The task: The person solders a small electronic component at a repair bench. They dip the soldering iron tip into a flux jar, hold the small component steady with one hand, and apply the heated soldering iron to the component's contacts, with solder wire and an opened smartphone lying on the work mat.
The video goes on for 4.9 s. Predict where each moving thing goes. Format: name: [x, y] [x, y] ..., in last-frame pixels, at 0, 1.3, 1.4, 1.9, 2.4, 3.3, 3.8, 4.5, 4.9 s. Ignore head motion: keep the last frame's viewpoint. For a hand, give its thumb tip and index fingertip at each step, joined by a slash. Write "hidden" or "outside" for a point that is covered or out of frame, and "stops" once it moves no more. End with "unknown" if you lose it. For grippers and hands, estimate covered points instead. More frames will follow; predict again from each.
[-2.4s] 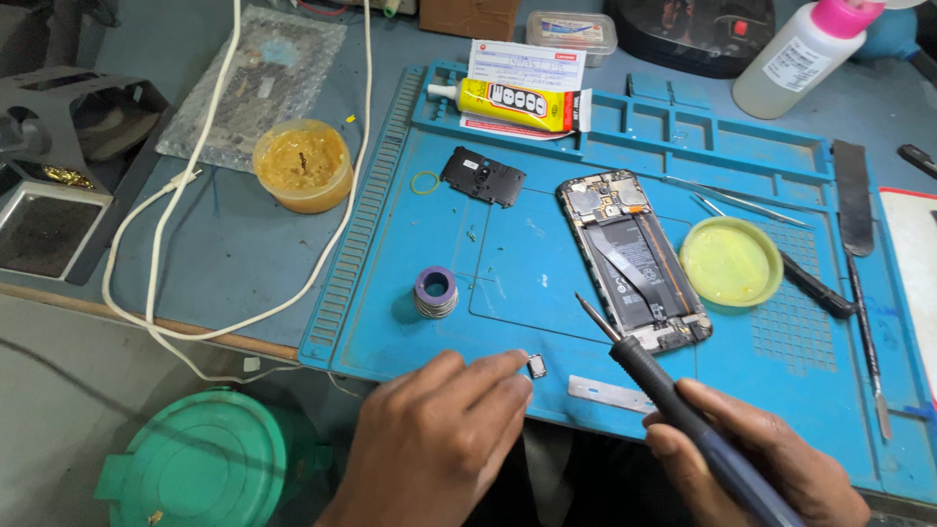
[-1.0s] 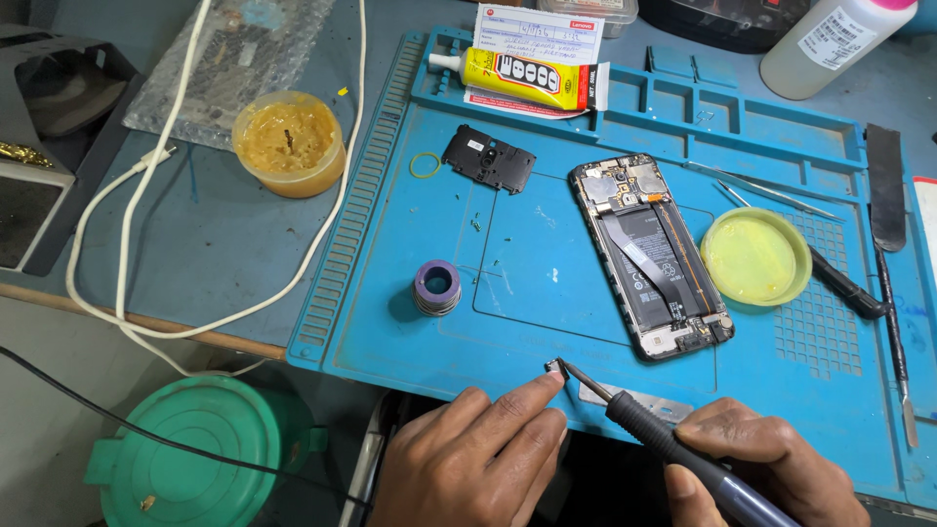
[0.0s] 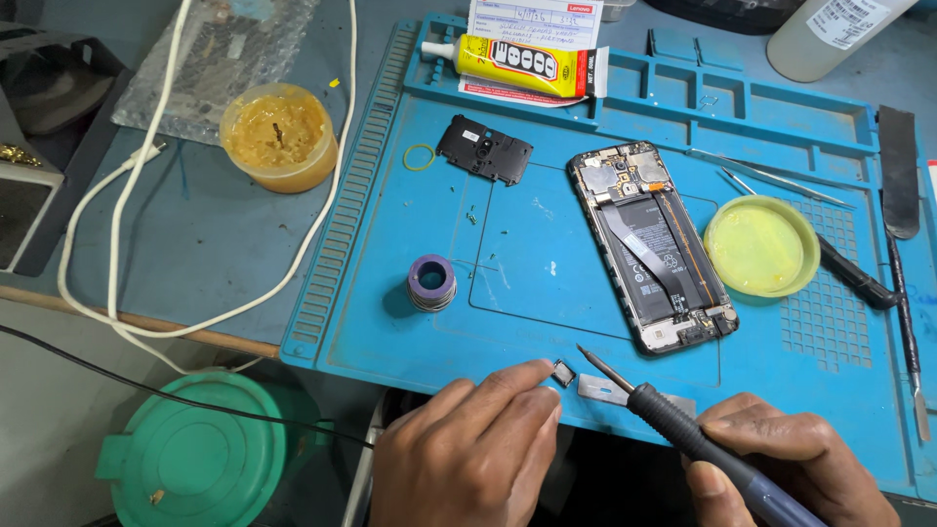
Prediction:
dark blue soldering iron: [709, 454] [752, 403] [742, 410] [733, 392] [771, 432] [744, 457] [732, 470] [727, 477] [736, 476]
left hand: [545, 418]/[543, 396] [604, 459]/[603, 438] [602, 462]/[609, 439] [596, 444]/[593, 419] [558, 381]/[556, 361] [553, 382]/[550, 384] [554, 390]/[551, 385] [556, 390]/[555, 377] [555, 392]/[556, 375]
right hand: [702, 445]/[719, 429] [685, 445]/[716, 418] [655, 448]/[705, 442] [625, 432]/[704, 419] [724, 406]/[695, 329] [720, 451]/[741, 430] [705, 457]/[733, 431] [693, 468]/[721, 433] [702, 464]/[732, 431]

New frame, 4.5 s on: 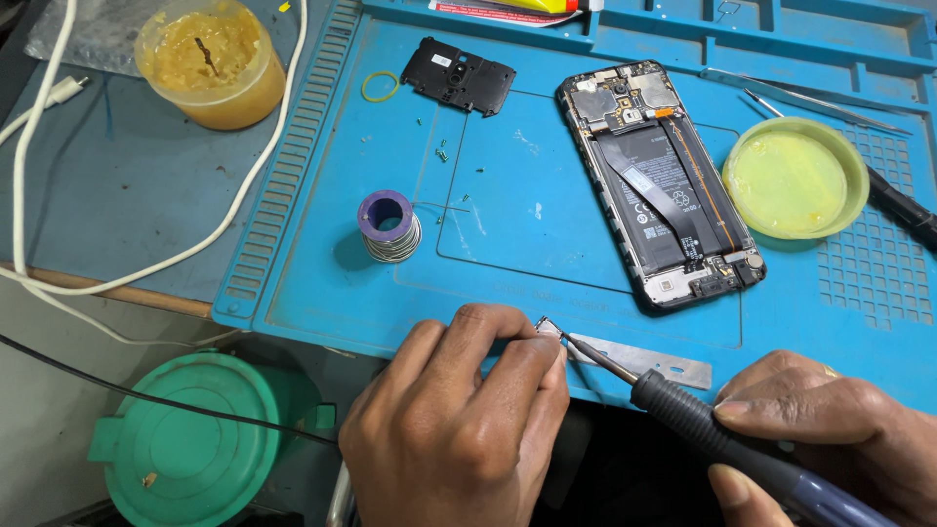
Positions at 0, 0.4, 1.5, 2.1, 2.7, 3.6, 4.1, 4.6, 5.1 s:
left hand: [548, 359]/[546, 343] [546, 361]/[547, 341] [541, 354]/[537, 334] [541, 356]/[540, 333] [544, 371]/[543, 340] [544, 368]/[547, 334] [545, 373]/[548, 341] stops
right hand: [708, 446]/[741, 406] [718, 442]/[755, 404] [722, 439]/[763, 404] [716, 441]/[754, 408] [715, 445]/[750, 409] [714, 447]/[751, 406] [711, 445]/[746, 409] [711, 451]/[742, 409] [722, 441]/[762, 410]

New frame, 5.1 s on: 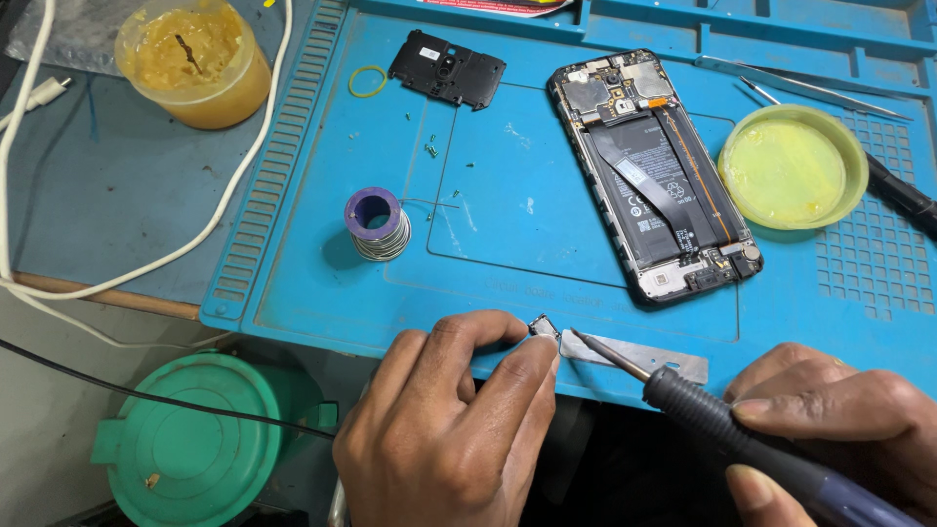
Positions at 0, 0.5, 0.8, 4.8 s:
left hand: [546, 374]/[548, 338] [544, 371]/[549, 333] [547, 372]/[549, 336] outside

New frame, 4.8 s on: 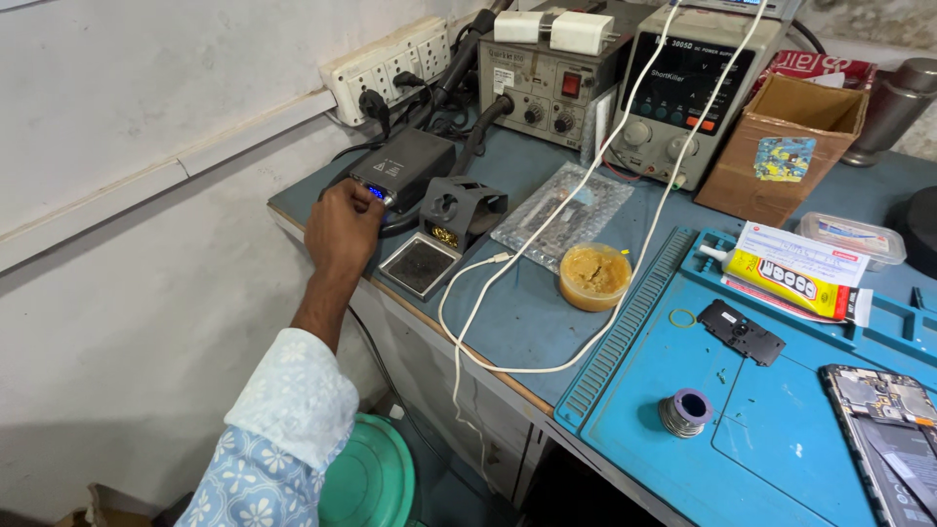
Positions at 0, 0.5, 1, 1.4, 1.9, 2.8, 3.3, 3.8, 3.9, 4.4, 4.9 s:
left hand: [380, 200]/[373, 200] [381, 200]/[375, 202] [326, 190]/[323, 191] [654, 487]/[652, 472] outside outside outside outside outside outside outside

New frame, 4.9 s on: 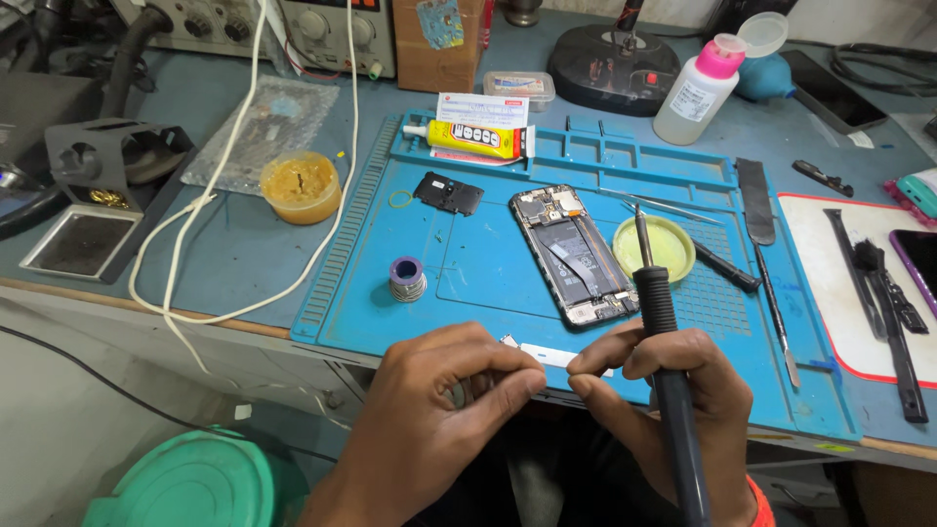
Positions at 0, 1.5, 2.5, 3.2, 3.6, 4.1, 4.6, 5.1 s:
dark blue soldering iron: [669, 373] [682, 407] [679, 420] [679, 420] [680, 421] [676, 421] [681, 419] [686, 416]
left hand: [537, 384]/[531, 372] [509, 361]/[500, 358] [508, 363]/[496, 365] [512, 364]/[497, 371] [510, 367]/[493, 373] [513, 368]/[502, 367] stops
right hand: [577, 382]/[629, 365] [624, 391]/[641, 370] [626, 407]/[642, 384] [625, 407]/[639, 382] [625, 405]/[642, 382] [622, 406]/[638, 383] [626, 405]/[643, 382] [632, 402]/[650, 379]

